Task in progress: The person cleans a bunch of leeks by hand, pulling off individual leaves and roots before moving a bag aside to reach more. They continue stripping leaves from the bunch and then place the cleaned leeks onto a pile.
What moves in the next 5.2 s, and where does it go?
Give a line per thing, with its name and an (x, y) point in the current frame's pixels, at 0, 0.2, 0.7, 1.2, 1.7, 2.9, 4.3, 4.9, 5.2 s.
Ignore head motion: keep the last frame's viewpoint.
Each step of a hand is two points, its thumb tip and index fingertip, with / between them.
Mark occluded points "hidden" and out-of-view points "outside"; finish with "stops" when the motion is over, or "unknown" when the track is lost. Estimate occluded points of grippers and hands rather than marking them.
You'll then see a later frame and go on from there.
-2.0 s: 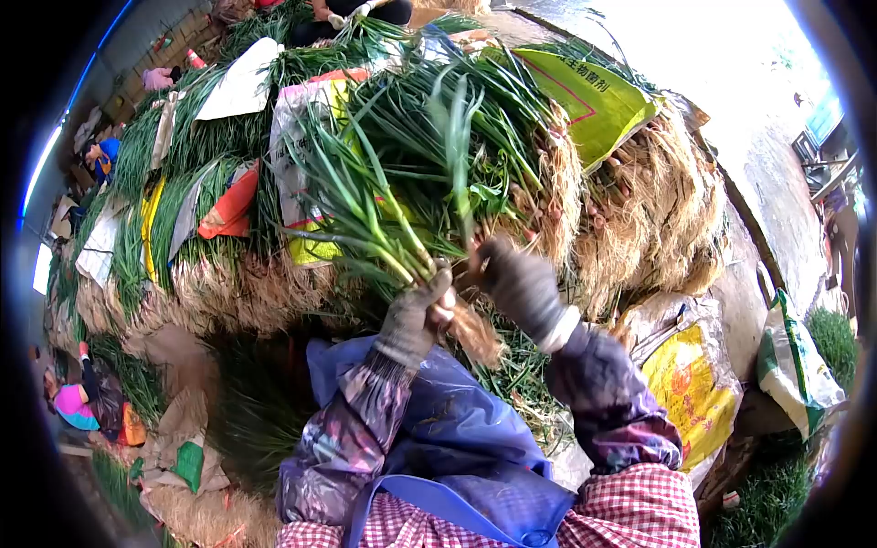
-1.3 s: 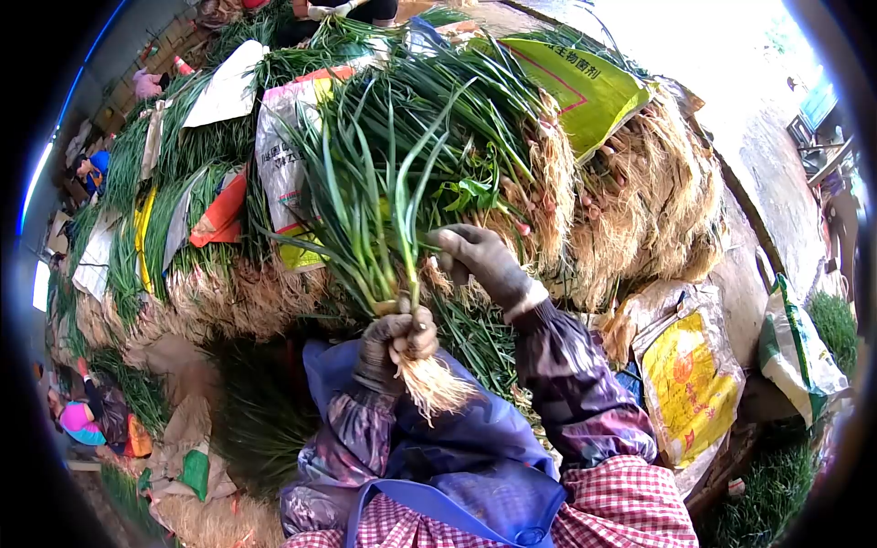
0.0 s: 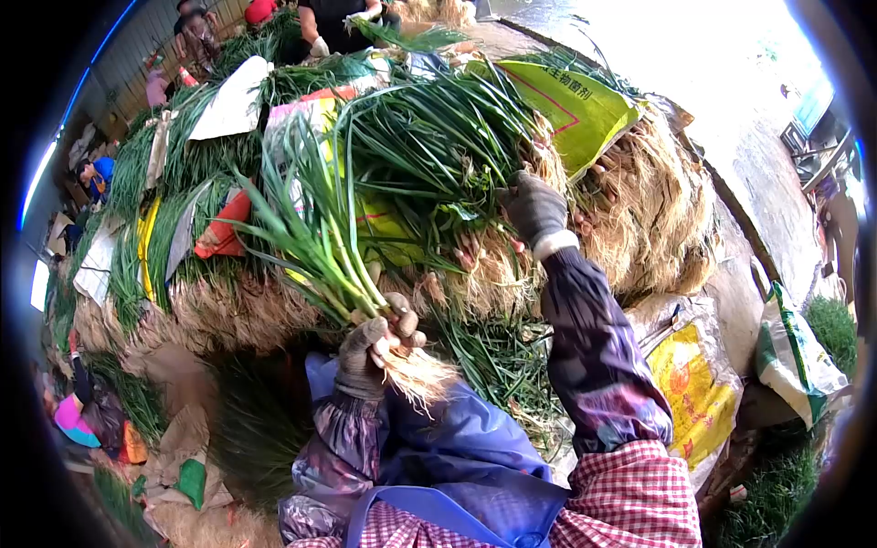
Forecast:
bunch of leeks: (351, 281) (363, 283) (385, 304) (345, 291) (381, 300) (364, 313) (347, 308) (371, 318) (342, 310)
left hand: (383, 322)/(393, 280) (406, 328)/(417, 314) (421, 346)/(430, 342) (372, 336)/(384, 316) (428, 329)/(427, 324) (393, 349)/(403, 331) (364, 345)/(383, 309) (386, 353)/(392, 350) (358, 344)/(371, 314)
right hand: (500, 191)/(514, 190) (472, 202)/(478, 203) (423, 283)/(433, 281) (514, 229)/(529, 225) (451, 295)/(458, 277) (477, 305)/(495, 313) (480, 261)/(491, 259) (423, 285)/(409, 291) (501, 344)/(506, 345)

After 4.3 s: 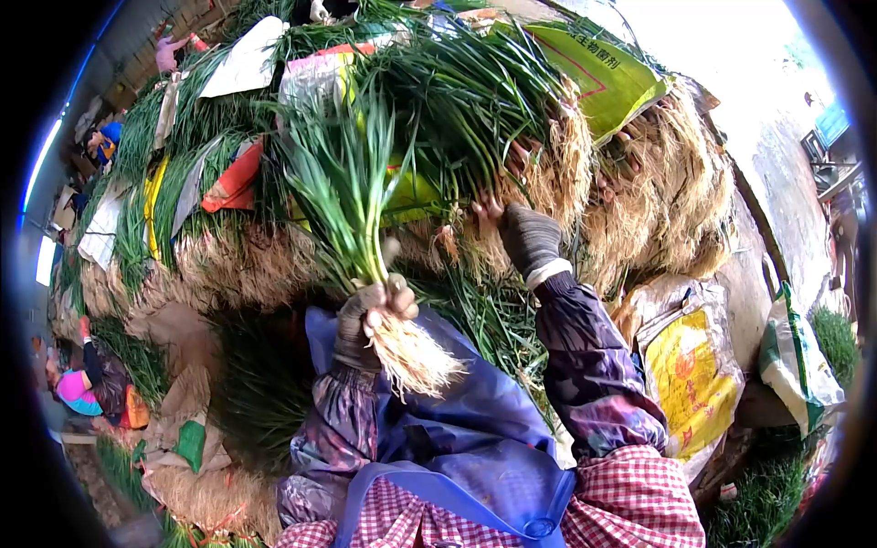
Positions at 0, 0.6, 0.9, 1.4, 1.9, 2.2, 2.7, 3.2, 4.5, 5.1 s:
bunch of leeks: (360, 253) (386, 263) (354, 255) (385, 254) (338, 250) (386, 246) (393, 254) (392, 265) (391, 257) (378, 265)
single leek: hidden hidden hidden hidden hidden (497, 149) (444, 223) (445, 242) hidden hidden
left hand: (377, 294)/(398, 257) (400, 302)/(406, 299) (370, 292)/(385, 261) (405, 288)/(415, 293) (340, 285)/(364, 248) (407, 286)/(425, 256) (423, 285)/(424, 291) (413, 301)/(430, 289) (411, 289)/(421, 296) (384, 300)/(386, 323)
right hand: (499, 217)/(511, 216) (442, 233)/(427, 240) (516, 305)/(520, 307) (447, 303)/(455, 289) (460, 277)/(468, 278) (491, 187)/(510, 179) (440, 233)/(443, 232) (465, 238)/(450, 244) (448, 274)/(451, 287) (461, 295)/(465, 298)

